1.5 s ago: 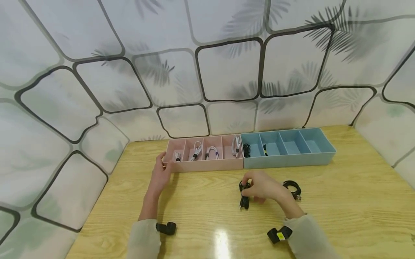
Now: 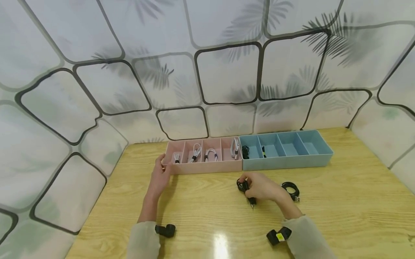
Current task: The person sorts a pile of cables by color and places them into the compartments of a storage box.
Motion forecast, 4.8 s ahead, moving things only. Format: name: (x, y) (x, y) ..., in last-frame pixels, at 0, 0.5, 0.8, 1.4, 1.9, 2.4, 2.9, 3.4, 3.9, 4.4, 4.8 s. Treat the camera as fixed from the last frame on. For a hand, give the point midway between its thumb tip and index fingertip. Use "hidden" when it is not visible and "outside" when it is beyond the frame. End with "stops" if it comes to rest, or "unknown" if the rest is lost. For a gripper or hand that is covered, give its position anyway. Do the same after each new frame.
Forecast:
bundled black cable: (246, 191) (248, 187) (248, 184) (256, 176) (262, 172) (272, 166) (283, 159) (293, 145) (298, 145) (297, 145) (287, 149)
right hand: (243, 189) (244, 185) (245, 181) (254, 173) (260, 167) (271, 162) (283, 156) (294, 141) (300, 141) (303, 140) (304, 140)

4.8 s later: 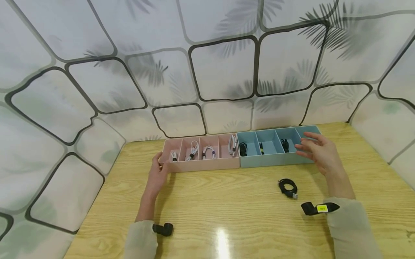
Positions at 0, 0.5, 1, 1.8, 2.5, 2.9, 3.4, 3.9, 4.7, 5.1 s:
coiled black USB cable: (288, 188) (288, 188) (288, 188) (288, 188) (288, 188) (288, 188) (287, 188) (287, 188) (290, 177) (297, 167)
right hand: (302, 136) (301, 136) (302, 137) (301, 144) (293, 169) (290, 178) (286, 183) (287, 184) (291, 172) (300, 162)

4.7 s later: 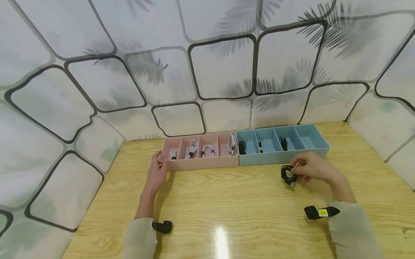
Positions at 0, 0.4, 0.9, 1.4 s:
coiled black USB cable: (289, 175) (294, 164) (301, 154) (313, 138)
right hand: (290, 170) (298, 160) (305, 151) (316, 137)

